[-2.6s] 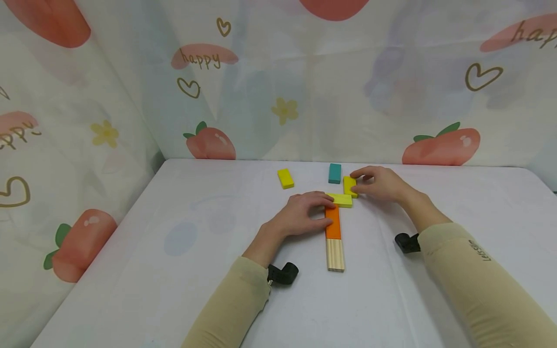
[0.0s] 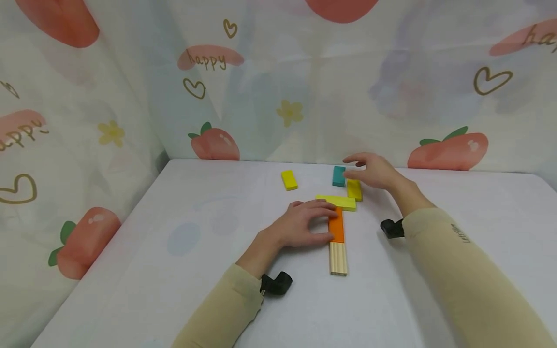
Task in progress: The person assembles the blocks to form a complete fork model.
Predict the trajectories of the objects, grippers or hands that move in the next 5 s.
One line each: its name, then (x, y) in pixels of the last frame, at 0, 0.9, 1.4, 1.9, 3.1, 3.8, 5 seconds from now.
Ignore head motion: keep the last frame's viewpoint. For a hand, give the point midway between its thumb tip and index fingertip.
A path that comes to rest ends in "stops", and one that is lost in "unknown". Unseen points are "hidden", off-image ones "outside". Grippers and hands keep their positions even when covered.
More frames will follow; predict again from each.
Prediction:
right hand: (353, 169) (348, 177) (348, 177) (346, 177) (346, 184) (344, 186) (345, 180)

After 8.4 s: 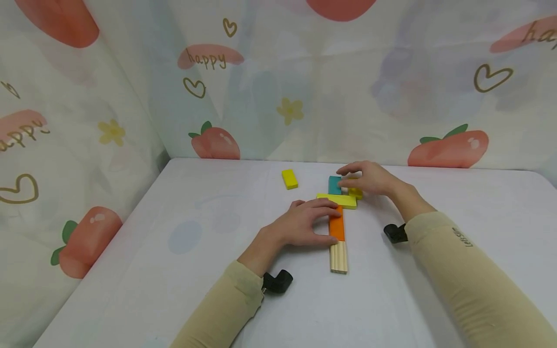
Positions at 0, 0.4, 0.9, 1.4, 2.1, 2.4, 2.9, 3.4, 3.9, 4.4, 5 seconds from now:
left hand: (348, 227) (348, 227) (348, 228) (346, 223) (325, 202) (317, 195) (306, 181) (302, 178) (301, 180) stops
right hand: (347, 179) (349, 177) (351, 177) (355, 174) (357, 183) (354, 189) (349, 197) (346, 202) stops

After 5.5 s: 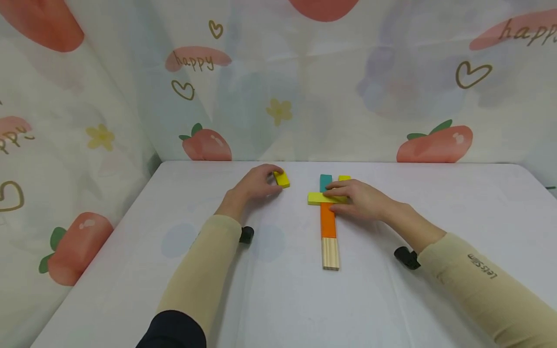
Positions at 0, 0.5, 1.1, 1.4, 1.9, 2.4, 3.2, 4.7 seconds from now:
short yellow block: (282, 179) (282, 179) (291, 178) (297, 180) (304, 182) stops
left hand: (292, 180) (292, 180) (301, 179) (306, 180) (313, 183) (317, 184) stops

